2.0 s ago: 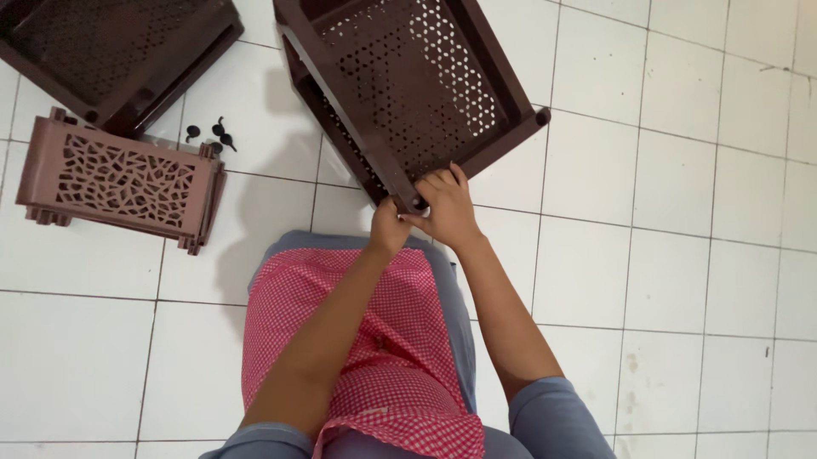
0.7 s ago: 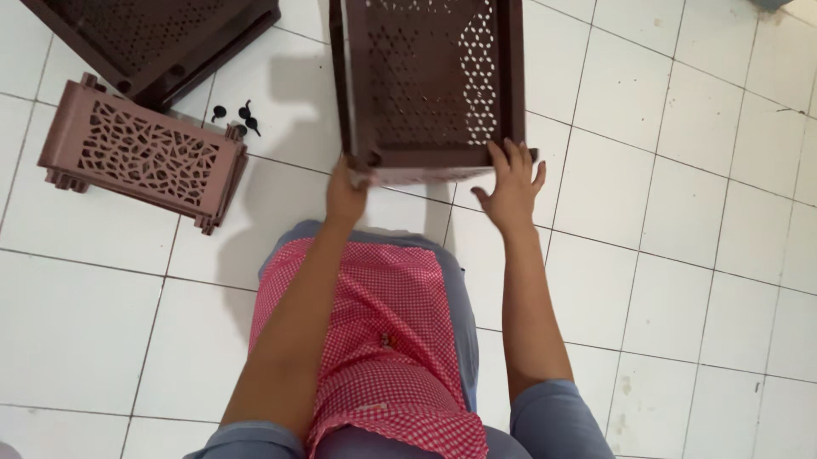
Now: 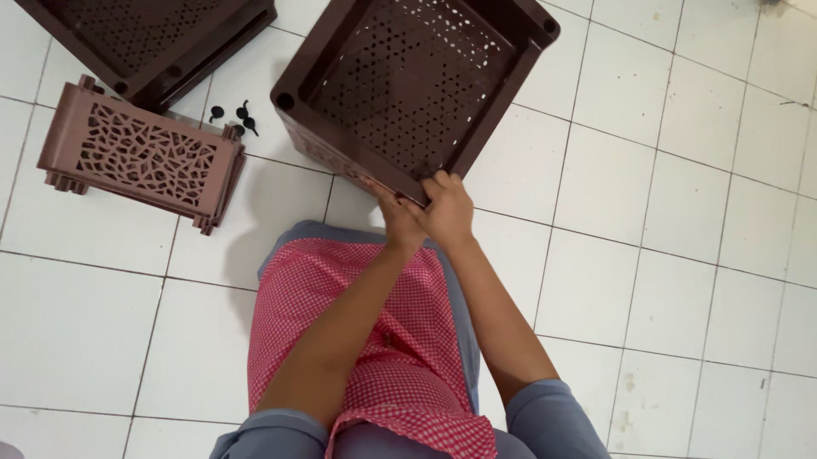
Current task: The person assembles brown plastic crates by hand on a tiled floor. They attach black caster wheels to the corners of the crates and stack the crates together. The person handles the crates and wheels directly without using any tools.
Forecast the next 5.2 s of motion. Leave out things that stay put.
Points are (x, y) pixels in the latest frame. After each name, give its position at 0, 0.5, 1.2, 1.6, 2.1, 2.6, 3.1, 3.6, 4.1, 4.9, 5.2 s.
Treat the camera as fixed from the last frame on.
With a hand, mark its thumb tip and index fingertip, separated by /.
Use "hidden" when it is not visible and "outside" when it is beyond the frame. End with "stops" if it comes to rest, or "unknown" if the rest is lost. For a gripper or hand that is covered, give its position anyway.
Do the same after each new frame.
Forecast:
dark brown perforated tray: (415, 79) (432, 81) (440, 57) (367, 47) (236, 72) (112, 205) (147, 213) (138, 167) (157, 156) stops
dark brown wheeled base tray: hidden hidden (432, 116) (432, 116) (432, 116) (432, 116) (432, 116) (432, 116) (422, 112) (469, 121) (468, 131)
light brown lattice side panel: (334, 156) (340, 145) (410, 168) (410, 168) (410, 168) (410, 168) (410, 168) (410, 168) (392, 151) (477, 197) (483, 208)
light brown lattice side panel: hidden hidden hidden (524, 59) (524, 59) (524, 59) (524, 59) (524, 59) (510, 48) (536, 28) (542, 37)
left hand: (436, 196)/(377, 166) (427, 208)/(367, 170) (380, 153)/(342, 122) (321, 179)/(270, 159) (261, 215)/(234, 200) (254, 253)/(261, 244) (269, 239)/(276, 231) (269, 183)/(294, 188) (340, 164)/(348, 156) (413, 199)/(395, 169) (418, 194)/(403, 160)
right hand: (402, 206)/(423, 191) (399, 202)/(424, 192) (405, 208)/(429, 194) (364, 222)/(379, 206) (325, 231)/(330, 214) (309, 215)/(279, 203) (298, 196)/(274, 184) (297, 158)/(267, 130) (374, 160)/(398, 108) (429, 181)/(444, 150) (422, 183)/(438, 177)

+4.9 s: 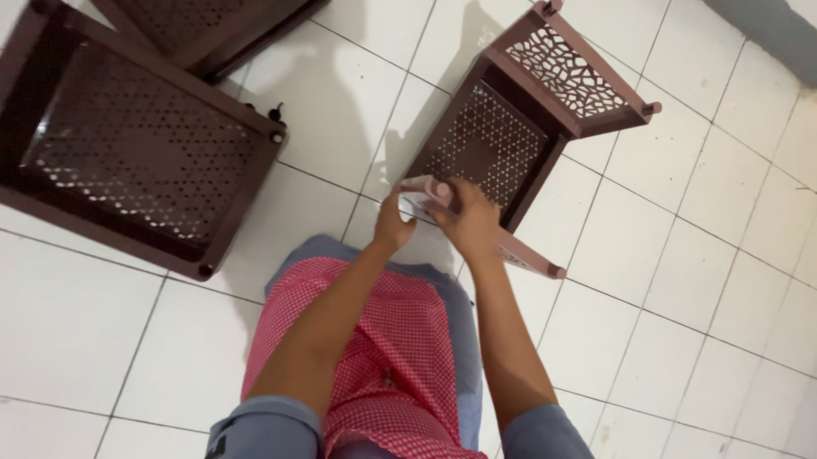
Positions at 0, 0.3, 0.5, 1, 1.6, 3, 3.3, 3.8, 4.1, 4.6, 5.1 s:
dark brown perforated tray: (128, 140) (128, 140) (128, 140) (128, 140) (128, 140) (128, 140) (128, 140) (182, 162) (182, 174) (184, 141) (205, 45)
dark brown wheeled base tray: (483, 150) (480, 157) (483, 157) (484, 148) (497, 180) stops
light brown lattice side panel: (479, 229) (483, 238) (486, 239) (490, 236) (477, 163) (319, 146) (296, 145) (312, 141) (296, 154) (367, 119) (371, 85)
light brown lattice side panel: (568, 71) (564, 97) stops
left hand: (413, 217)/(399, 185) (419, 215)/(409, 178) (420, 214)/(415, 182) (413, 203)/(413, 177) (380, 173)/(411, 162) (263, 243)/(272, 226) (261, 236)/(262, 226) (228, 239)/(211, 249) (238, 240)/(238, 246) (242, 208)/(249, 206) (289, 111)/(297, 123)
right hand: (431, 212)/(452, 183) (425, 211)/(441, 207) (428, 210)/(443, 208) (438, 210)/(454, 207) (458, 224)/(471, 220) (358, 198)/(352, 164) (364, 198)/(356, 181) (377, 210)/(367, 184) (371, 213)/(359, 189) (411, 204)/(406, 180) (414, 169)/(411, 158)

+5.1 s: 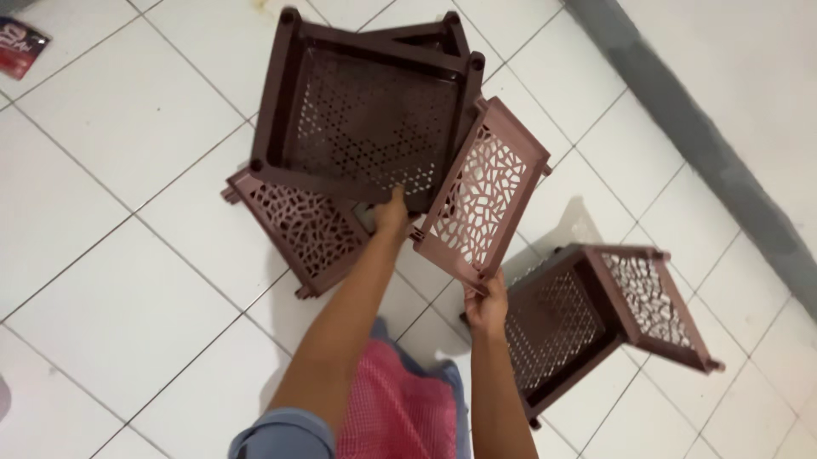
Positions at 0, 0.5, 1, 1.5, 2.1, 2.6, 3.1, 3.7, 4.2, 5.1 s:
dark brown perforated tray: (370, 115) (383, 83) (378, 86) (393, 93) stops
dark brown wheeled base tray: (551, 329) (551, 329) (551, 329) (551, 329) (551, 329) (551, 329) (551, 329) (550, 306) (560, 296) (531, 319)
light brown lattice side panel: (481, 194) (473, 124) (482, 128) (446, 130) (314, 220) (308, 221) (277, 192) stops
light brown lattice side panel: (651, 306) (651, 306) (651, 306) (651, 306) (651, 306) (651, 306) (651, 306) (665, 278) (666, 269) (683, 268)
left hand: (403, 183)/(399, 193) (469, 120)/(476, 127) (472, 106)/(484, 112) (377, 163)/(402, 159) (294, 256)/(291, 248) (308, 261)/(273, 254) (413, 283)/(404, 257) (464, 324)/(449, 296) (538, 270)/(543, 250) (505, 269)/(529, 246)
right hand: (486, 272)/(488, 263) (489, 199)/(488, 183) (495, 199)/(492, 185) (477, 212)/(475, 188) (381, 243)/(379, 229) (381, 268)/(384, 245) (431, 290)/(440, 271) (476, 340)/(487, 332) (607, 238)/(648, 221) (585, 246)/(601, 251)

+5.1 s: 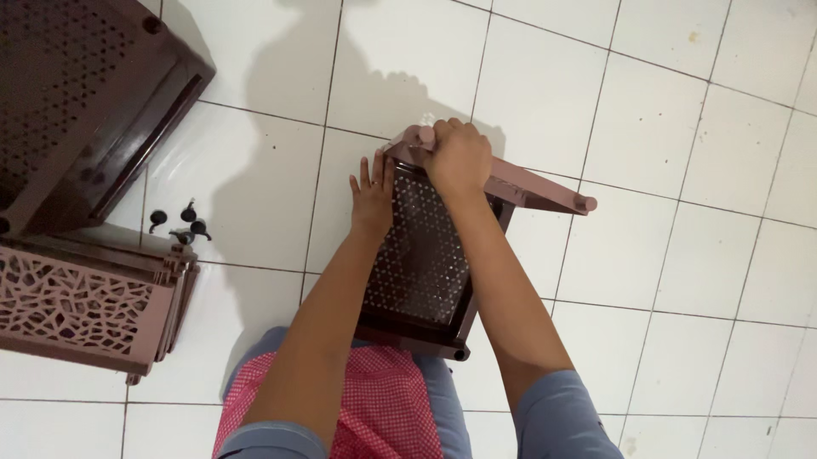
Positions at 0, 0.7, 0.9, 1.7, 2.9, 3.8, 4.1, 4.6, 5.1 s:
dark brown wheeled base tray: (421, 255) (410, 259) (401, 248) (387, 253) (385, 298) (371, 312) (371, 312) (371, 312) (385, 290)
light brown lattice side panel: (498, 176) (469, 176) (461, 178) (455, 177) (411, 199) (1, 369) outside (7, 348) outside
left hand: (378, 200)/(386, 158) (432, 237)/(410, 193) (478, 260)/(473, 217) (455, 309)/(475, 248) (379, 226)/(380, 204) (142, 369)/(146, 356) (131, 351)/(118, 338) (151, 343)/(109, 346) (296, 306)/(283, 283)
right hand: (419, 148)/(439, 147) (525, 199)/(557, 159) (520, 205)/(541, 179) (533, 193)/(528, 183) (515, 245)/(511, 237) (222, 300)/(228, 291) (181, 291)/(187, 279) (229, 289)/(239, 264) (333, 296)/(358, 268)

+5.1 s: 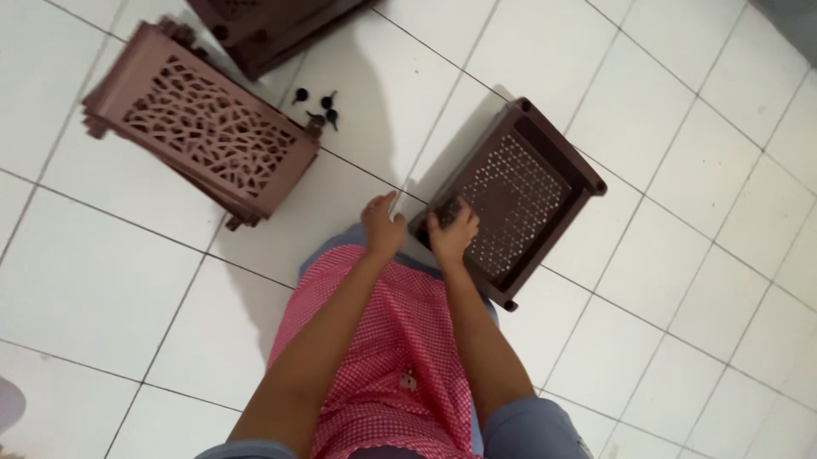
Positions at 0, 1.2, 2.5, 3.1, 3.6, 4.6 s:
dark brown wheeled base tray: (511, 201) (595, 169) (638, 188) (669, 213) (671, 216) (640, 209)
black caster wheel: hidden (511, 220) (534, 260) (559, 266) (575, 291) (564, 286)
left hand: (400, 213)/(394, 191) (532, 213)/(527, 208) (567, 272)/(569, 241) (578, 317)/(578, 289) (570, 308)/(561, 275) (565, 308)/(545, 280)
right hand: (429, 217)/(459, 200) (550, 276)/(543, 239) (573, 288)/(570, 257) (619, 305)/(609, 277) (621, 295)/(610, 277) (614, 290)/(600, 261)

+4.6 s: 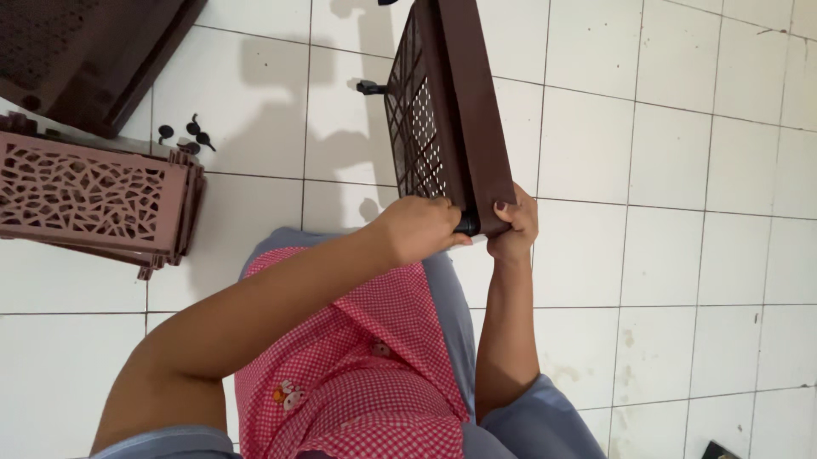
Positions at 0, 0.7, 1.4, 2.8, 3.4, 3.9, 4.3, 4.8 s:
dark brown wheeled base tray: (447, 121) (440, 124) (454, 167) (374, 156) (325, 88) (387, 144) (379, 97) (373, 114)
black caster wheel: (460, 224) (447, 224) (343, 102) (387, 203) (413, 224) (454, 190) (459, 204) (447, 207)
left hand: (467, 245)/(442, 227) (463, 240)/(438, 233) (325, 52)/(340, 36) (414, 117)/(381, 140) (338, 29)/(318, 59) (317, 81)/(324, 113) (302, 100)/(297, 133) (282, 127)/(288, 142)
right hand: (505, 208)/(486, 185) (496, 201)/(479, 187) (593, 231)/(563, 201) (391, 172)/(394, 180) (418, 212)/(411, 222) (462, 190)/(449, 170) (464, 200)/(464, 199) (451, 206)/(449, 208)

